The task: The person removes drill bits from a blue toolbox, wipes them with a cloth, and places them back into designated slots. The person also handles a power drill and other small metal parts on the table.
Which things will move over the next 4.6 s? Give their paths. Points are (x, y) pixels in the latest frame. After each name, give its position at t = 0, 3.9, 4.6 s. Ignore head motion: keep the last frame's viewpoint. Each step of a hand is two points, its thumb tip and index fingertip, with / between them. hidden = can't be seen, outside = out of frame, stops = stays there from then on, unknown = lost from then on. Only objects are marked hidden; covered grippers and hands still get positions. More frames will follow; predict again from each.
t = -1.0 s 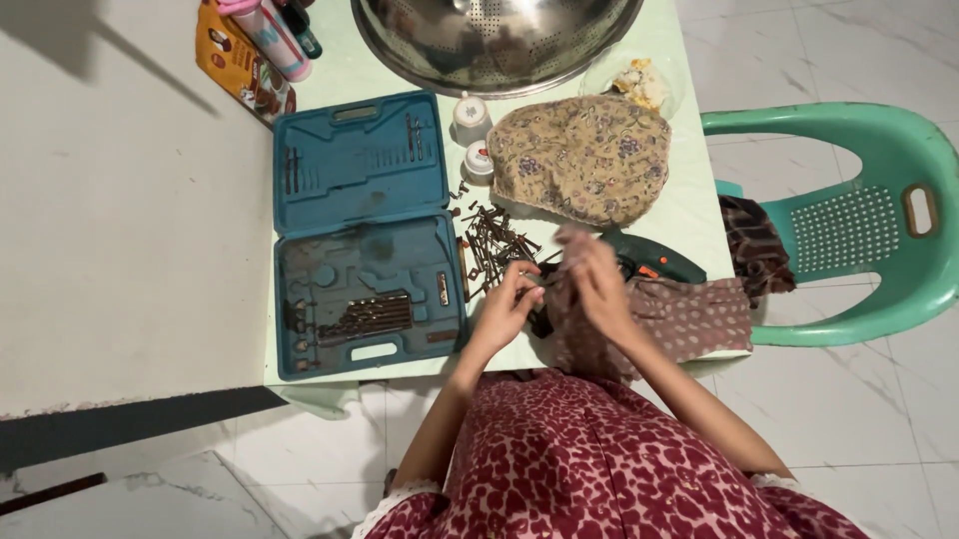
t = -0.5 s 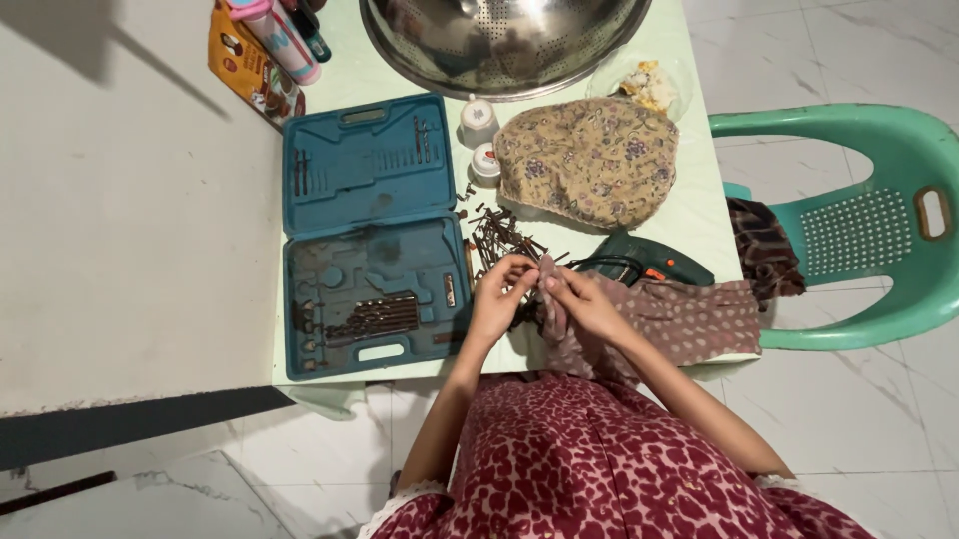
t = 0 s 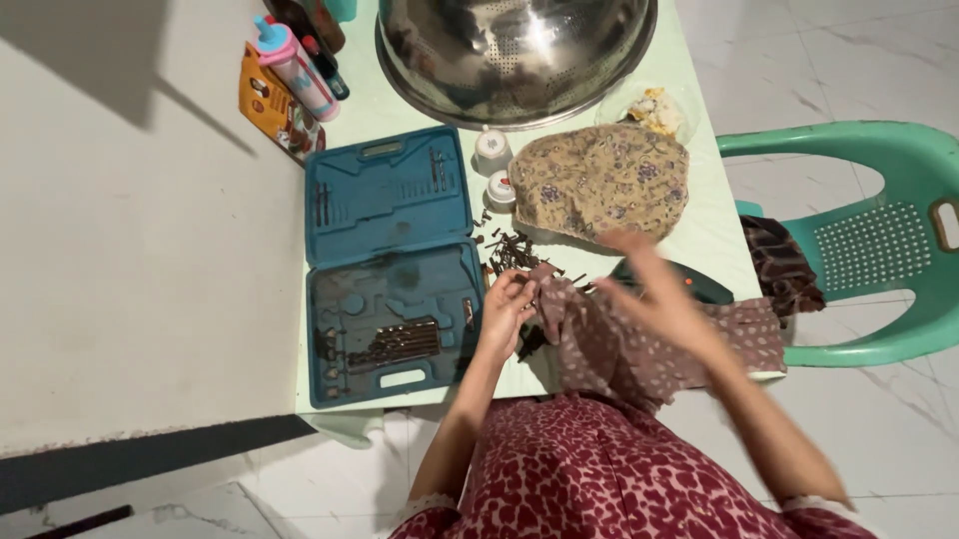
brown polka-dot cloth: (637, 341) (654, 341) (676, 347)
thin dark drill bit: (529, 280) (535, 273) (550, 294)
left hand: (532, 286)/(526, 279) (543, 283)/(535, 268) (549, 287)/(549, 290)

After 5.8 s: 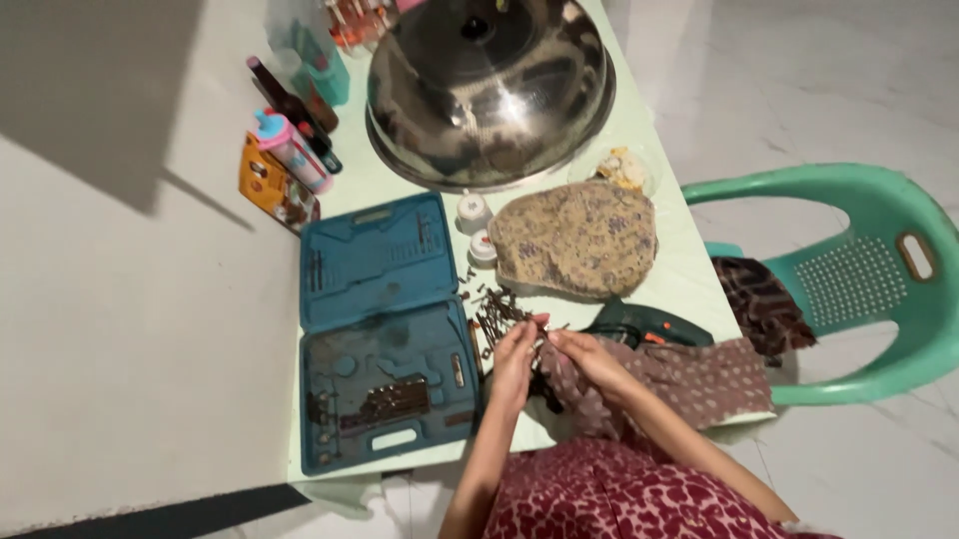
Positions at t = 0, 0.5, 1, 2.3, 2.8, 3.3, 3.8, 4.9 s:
brown polka-dot cloth: (667, 383) (648, 377) (628, 391) (613, 388) (596, 398) (643, 388) (666, 379) (687, 377)
thin dark drill bit: (541, 331) (522, 339) hidden (489, 387) (452, 370) (441, 352) (585, 340) (633, 379)
left hand: (533, 317)/(544, 315) (511, 329)/(520, 330) (505, 367)/(508, 347) (500, 392)/(502, 385) (461, 362)/(463, 370) (424, 337)/(440, 344) (581, 327)/(614, 326) (636, 380)/(634, 368)
right hand: (551, 334)/(541, 336) (530, 350)/(529, 359) (536, 337)/(517, 330) (499, 401)/(506, 400) (475, 390)/(483, 388) (576, 371)/(576, 359) (657, 327)/(655, 303) (676, 332)/(663, 322)

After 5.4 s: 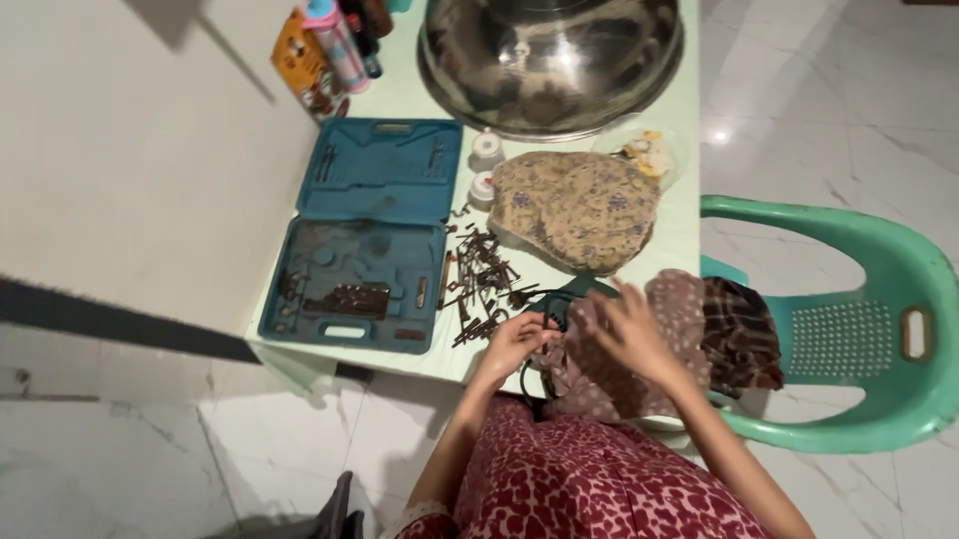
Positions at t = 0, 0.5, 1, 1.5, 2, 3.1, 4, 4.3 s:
brown polka-dot cloth: (629, 356) (647, 339) (646, 326) (629, 325) stops
thin dark drill bit: (545, 317) (507, 318) (421, 241) (357, 181) (346, 185) (352, 153) (353, 159) (353, 161)
left hand: (551, 334)/(554, 322) (510, 330)/(505, 311) (424, 255)/(425, 238) (362, 198)/(359, 188) (348, 188)/(344, 179) (348, 164)/(348, 152) (349, 174)/(355, 144) (348, 175)/(355, 147)
right hand: (591, 326)/(591, 291) (575, 334)/(572, 296) (573, 323)/(580, 282) (566, 321)/(588, 279) (565, 321)/(600, 281) (554, 298)/(594, 275) (563, 289)/(599, 278) (565, 291)/(597, 277)

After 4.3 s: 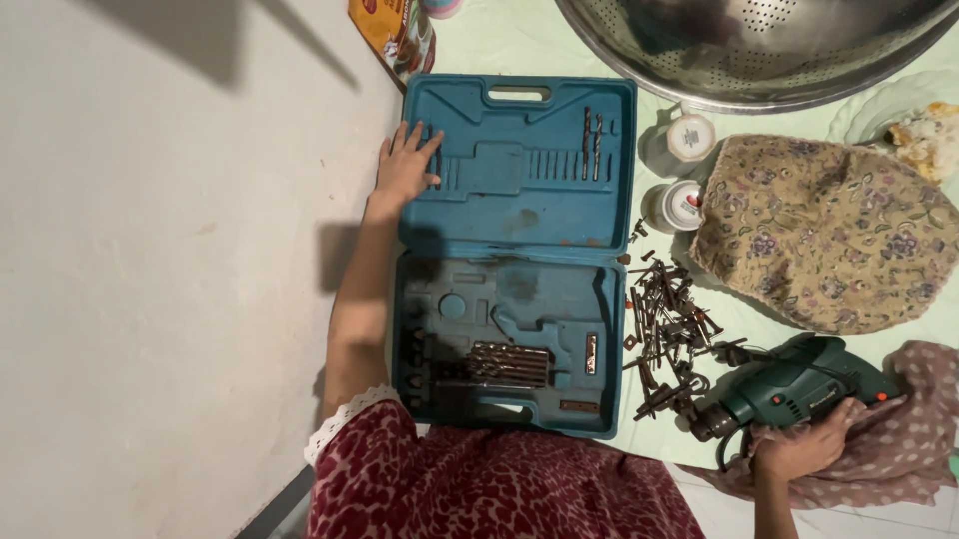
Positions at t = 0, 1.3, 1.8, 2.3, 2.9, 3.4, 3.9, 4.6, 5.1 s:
thin dark drill bit: (439, 156) hidden (421, 145) (420, 141) (430, 146) (434, 132) (434, 130) (436, 134) (452, 149)
left hand: (435, 179)/(439, 132) (421, 173)/(422, 130) (424, 171)/(416, 138) (422, 167)/(424, 140) (433, 169)/(408, 118) (433, 161)/(400, 90) (434, 158)/(396, 91) (425, 150)/(427, 130) (434, 169)/(441, 150)
right hand: (801, 413)/(851, 401) (790, 445)/(845, 421) (668, 350)/(705, 327) (586, 322)/(603, 289) (587, 318)/(607, 286) (587, 307)/(607, 275) (591, 304)/(610, 270) (587, 311)/(605, 281) (582, 317)/(604, 287)

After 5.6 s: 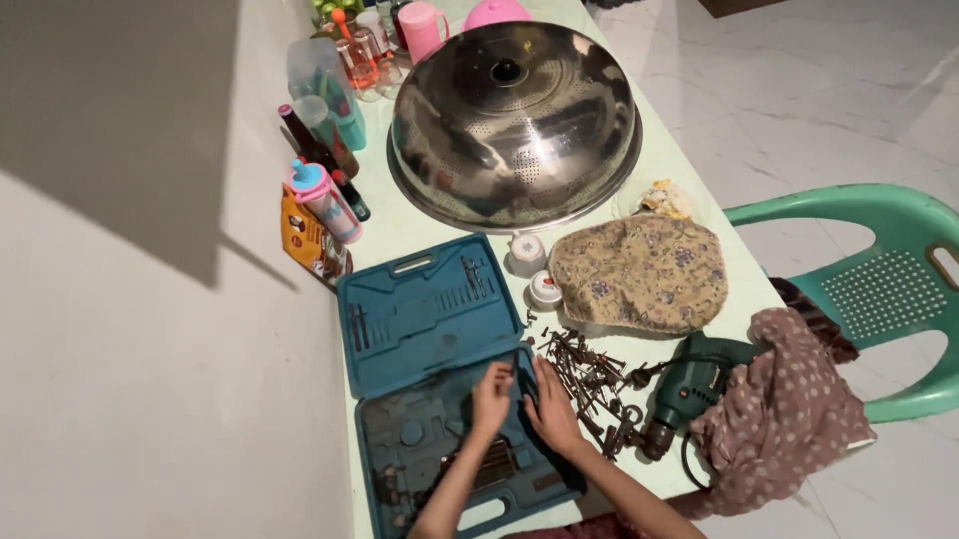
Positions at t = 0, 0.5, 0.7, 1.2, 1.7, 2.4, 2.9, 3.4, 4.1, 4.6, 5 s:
thin dark drill bit: (512, 368) (545, 389) (562, 399) hidden hidden hidden (576, 407) (476, 322) (455, 283) (461, 274) (461, 271)
left hand: (506, 381)/(508, 368) (546, 408)/(545, 389) (567, 414)/(563, 394) (622, 429)/(601, 397) (630, 435)/(611, 410) (613, 440)/(598, 425) (587, 421)/(571, 397) (485, 335)/(479, 323) (463, 297)/(456, 288) (471, 290)/(460, 278) (474, 288)/(462, 275)
right hand: (523, 397)/(535, 359) (549, 433)/(551, 386) (575, 443)/(572, 398) (633, 461)/(620, 414) (644, 470)/(621, 411) (627, 473)/(603, 404) (589, 443)/(585, 377) (583, 385)/(587, 348) (578, 358)/(584, 325) stops

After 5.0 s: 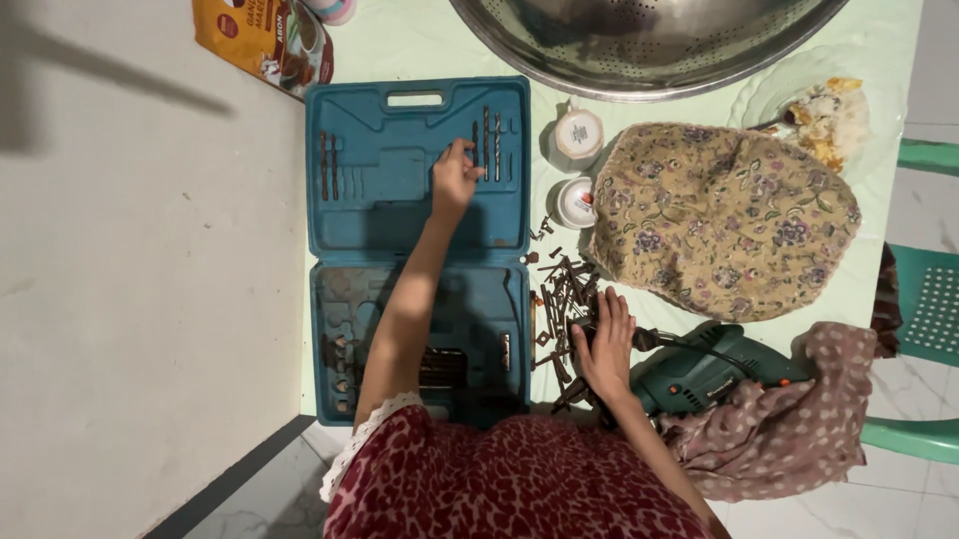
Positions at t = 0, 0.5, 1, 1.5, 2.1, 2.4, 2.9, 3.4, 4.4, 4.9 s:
left hand: (486, 172)/(474, 150) (482, 177)/(476, 156) (482, 175)/(464, 149) (475, 176)/(467, 160) (477, 170)/(471, 154) (476, 171)/(471, 150) (473, 187)/(462, 162) (462, 170)/(458, 156) (476, 176)/(468, 150) (475, 171)/(466, 135)

